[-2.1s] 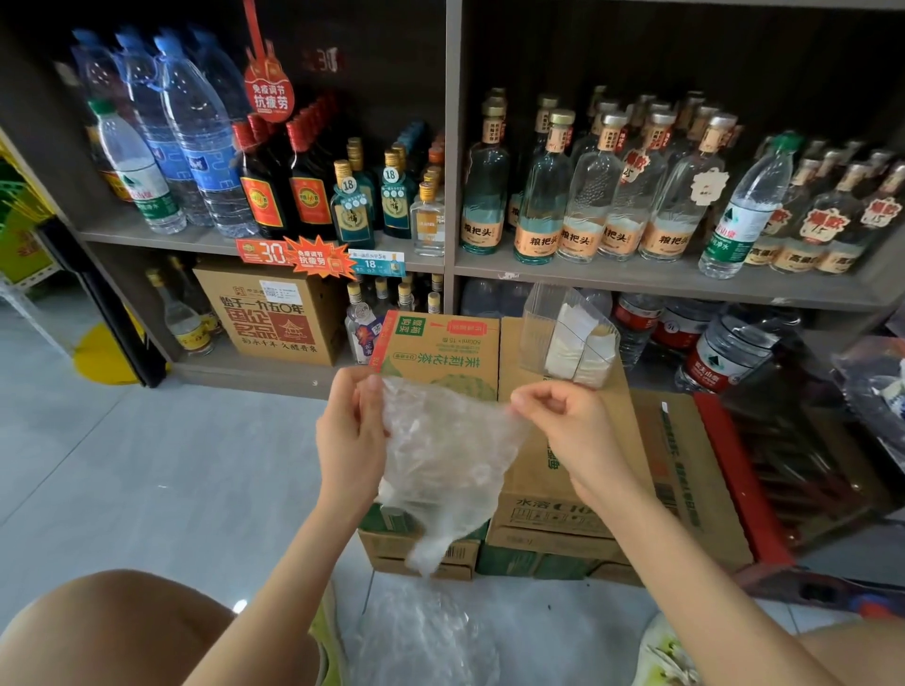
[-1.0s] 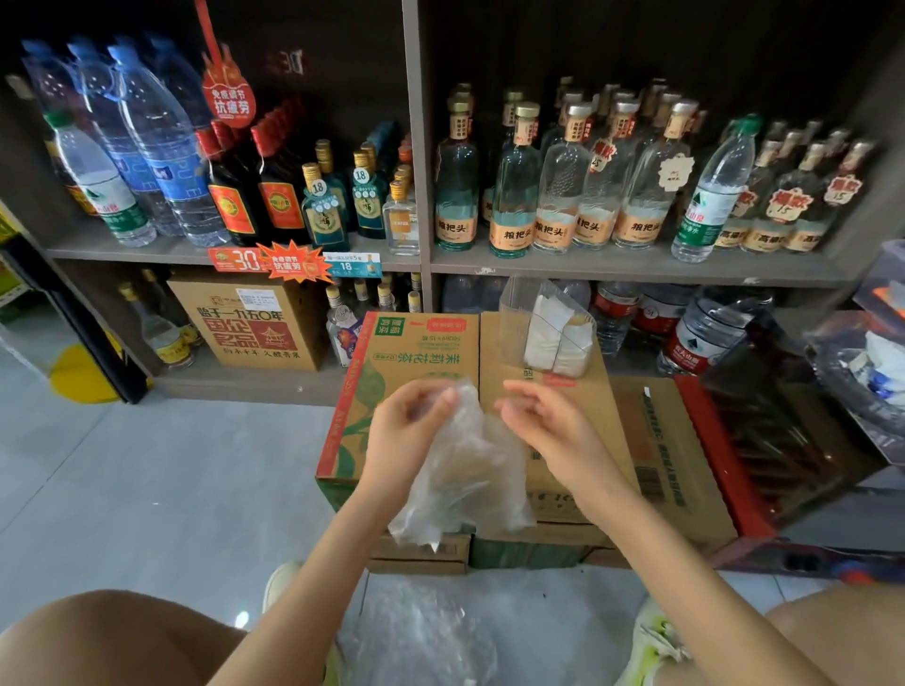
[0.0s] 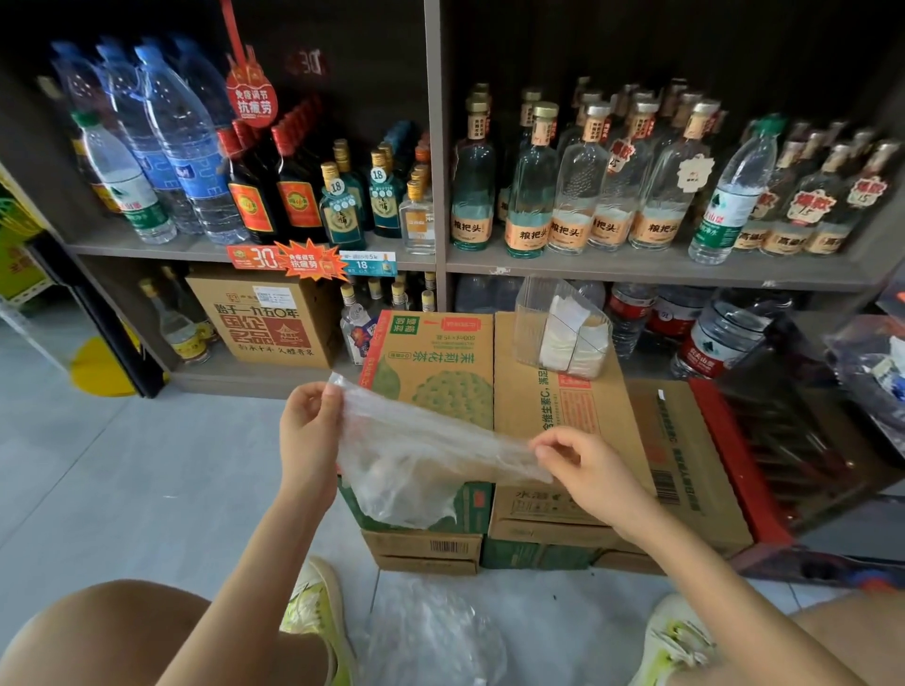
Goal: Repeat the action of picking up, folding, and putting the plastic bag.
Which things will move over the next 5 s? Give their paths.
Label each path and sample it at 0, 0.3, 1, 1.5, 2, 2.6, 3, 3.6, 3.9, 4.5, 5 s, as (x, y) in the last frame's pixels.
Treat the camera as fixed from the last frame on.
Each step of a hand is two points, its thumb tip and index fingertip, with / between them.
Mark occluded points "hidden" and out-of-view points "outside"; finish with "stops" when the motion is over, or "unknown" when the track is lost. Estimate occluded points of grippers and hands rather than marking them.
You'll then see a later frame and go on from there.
thin translucent plastic bag: (421, 455) (431, 455) (442, 432) (447, 407) (441, 404) (456, 407) (457, 420) (464, 419) (459, 427) (461, 441) (465, 428)
left hand: (334, 381)/(340, 386) (354, 371)/(365, 383) (371, 365)/(376, 376) (390, 339)/(378, 361) (409, 441)/(407, 450) (371, 439)/(372, 444) (395, 404)/(394, 391) (432, 400)/(431, 378) (428, 403)/(415, 374) (425, 417)/(419, 383) (432, 411)/(421, 376)
right hand: (534, 449)/(522, 453) (527, 430)/(512, 425) (554, 394)/(542, 405) (483, 439)/(491, 436) (470, 457)/(478, 459) (557, 446)/(551, 422) (511, 399)/(514, 371) (502, 401)/(511, 374) (492, 360)/(497, 339) (535, 393)/(529, 381) (532, 370)/(529, 354)

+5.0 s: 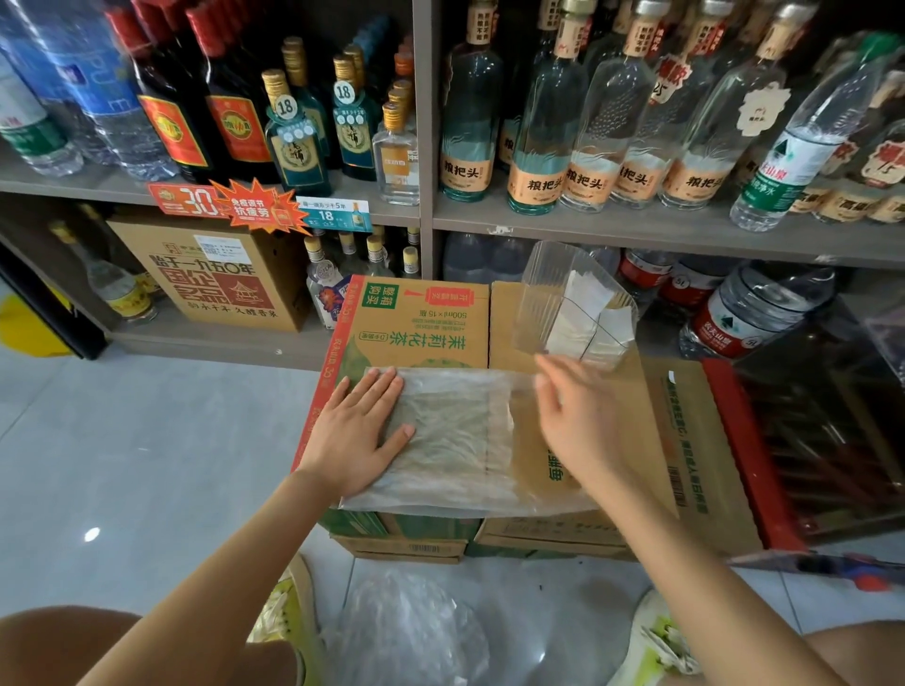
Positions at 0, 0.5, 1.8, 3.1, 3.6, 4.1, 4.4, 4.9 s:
thin translucent plastic bag: (452, 440) (439, 433) (434, 448) (459, 405) (461, 407) (470, 409) (469, 423) (461, 441)
left hand: (412, 419)/(400, 368) (412, 407)/(402, 361) (389, 541)/(383, 477) (428, 405)/(424, 370) (437, 412)/(422, 369) (437, 410)/(420, 360) (422, 464)/(415, 443) (389, 413)/(384, 414)
right hand: (541, 372)/(536, 347) (460, 405)/(474, 362) (476, 507)/(479, 515) (484, 362)/(480, 373) (490, 412)/(492, 373) (500, 438)/(497, 426) (507, 445)/(504, 454) (517, 418)/(512, 422)

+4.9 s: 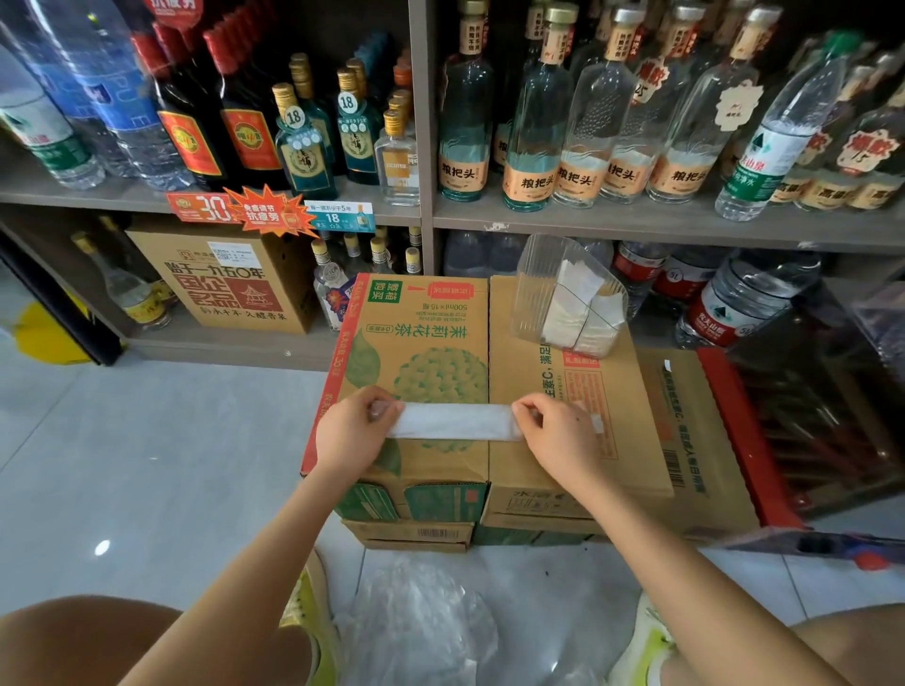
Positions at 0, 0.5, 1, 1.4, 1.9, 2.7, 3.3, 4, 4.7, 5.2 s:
thin translucent plastic bag: (464, 421) (478, 423) (478, 426) (495, 426) (480, 429) (451, 385) (449, 411) (436, 426) (435, 412) (445, 414)
left hand: (396, 397)/(391, 399) (446, 409)/(433, 374) (461, 421)/(436, 374) (464, 421)/(435, 374) (469, 430)/(465, 423) (456, 408)/(457, 397) (424, 391)/(432, 389) (412, 389)/(405, 368) (398, 387)/(398, 372) (444, 417)/(447, 397)
right hand: (516, 398)/(512, 404) (516, 402)/(510, 408) (501, 423)/(497, 384) (579, 421)/(582, 380) (547, 442)/(553, 440) (487, 410)/(487, 390) (469, 418)/(468, 420) (458, 430)/(459, 432) (465, 404)/(459, 389) (458, 417)/(453, 389)

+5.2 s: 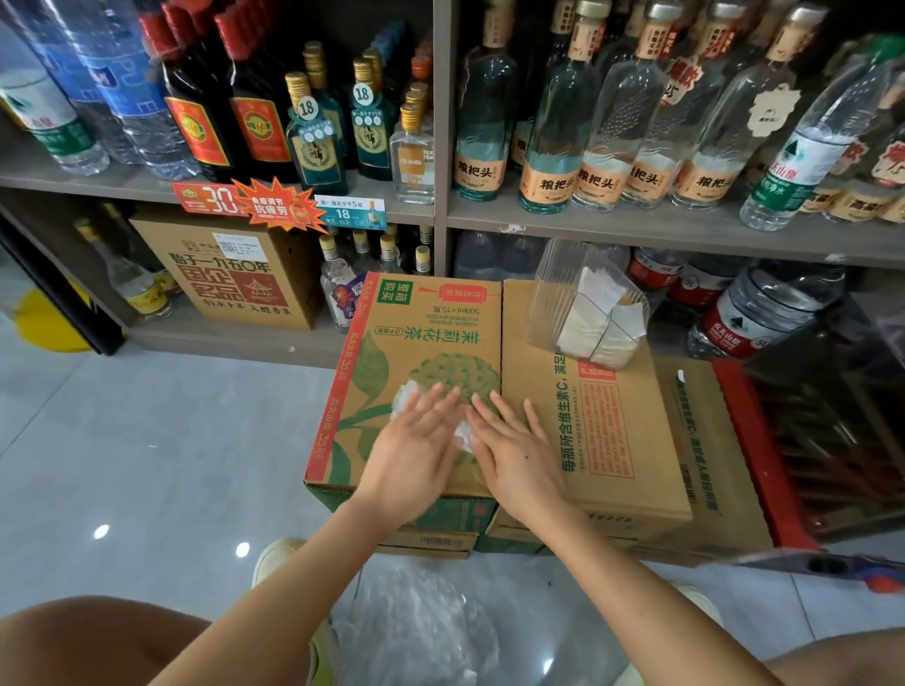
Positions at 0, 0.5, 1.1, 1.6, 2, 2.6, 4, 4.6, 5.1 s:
thin translucent plastic bag: (455, 424) (449, 425) (455, 423) (456, 419) (476, 447) (482, 422) (650, 317) (623, 324) (616, 336)
left hand: (455, 428)/(457, 406) (435, 427)/(432, 398) (433, 435)/(422, 396) (427, 421)/(414, 383) (483, 431)/(481, 401) (479, 428)/(479, 420) (562, 287)/(536, 257) (578, 300)/(553, 249) (585, 305)/(555, 253)
right hand: (471, 429)/(464, 397) (478, 432)/(465, 400) (502, 418)/(517, 424) (499, 414)/(503, 421) (513, 398)/(521, 399) (487, 425)/(487, 413) (657, 318)/(665, 308) (627, 330)/(642, 298) (614, 338)/(624, 312)

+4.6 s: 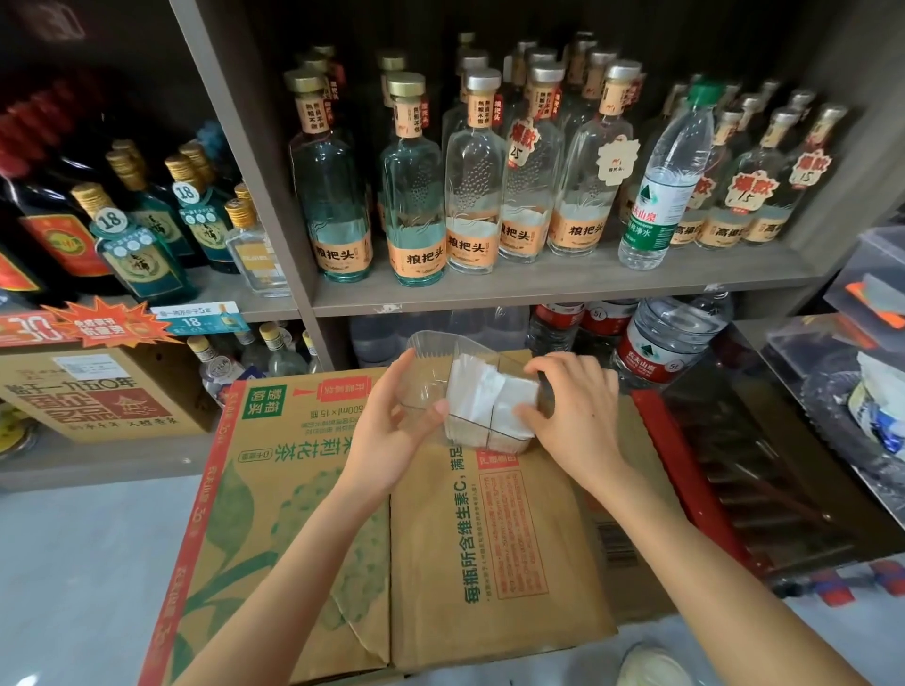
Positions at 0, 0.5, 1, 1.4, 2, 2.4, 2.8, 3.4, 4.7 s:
left hand: (447, 400)/(414, 343) (450, 412)/(415, 350) (447, 415)/(411, 352) (449, 396)/(414, 343) (275, 507)/(245, 477) (244, 558)/(219, 525) (240, 560)/(218, 525) (242, 562)/(220, 525) outside
right hand: (518, 410)/(526, 374) (505, 423)/(514, 389) (492, 428)/(502, 393) (527, 410)/(530, 383) (481, 633)/(484, 616) outside outside outside (494, 607)/(507, 624)

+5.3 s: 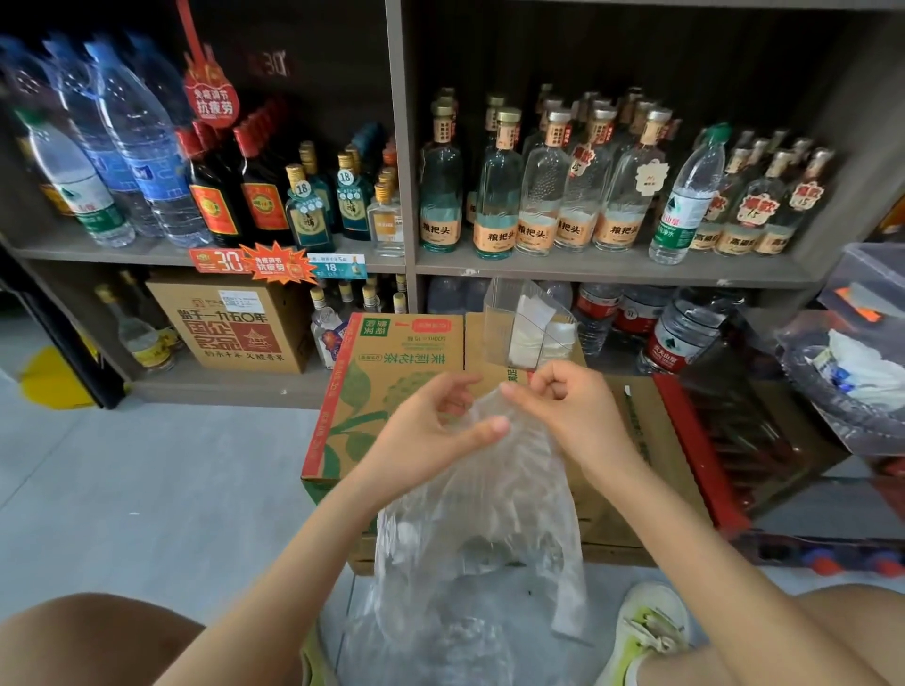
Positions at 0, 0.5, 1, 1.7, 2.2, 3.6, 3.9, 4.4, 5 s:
thin translucent plastic bag: (484, 509) (446, 488) (447, 486) (453, 525) (462, 472) (430, 381) (427, 384) (424, 377) (431, 403)
left hand: (508, 422)/(486, 375) (442, 435)/(448, 380) (445, 410)/(447, 415) (415, 425)/(413, 407) (467, 386)/(463, 387) (346, 366)/(347, 399) (368, 401)/(363, 416) (353, 423)/(354, 424) (352, 427)/(332, 414)
right hand: (498, 385)/(531, 400) (522, 411)/(520, 371) (478, 412)/(468, 419) (490, 419)/(482, 407) (470, 441)/(493, 376) (496, 441)/(511, 433) (490, 420)/(497, 407) (532, 403)/(518, 400) (534, 421)/(534, 401)

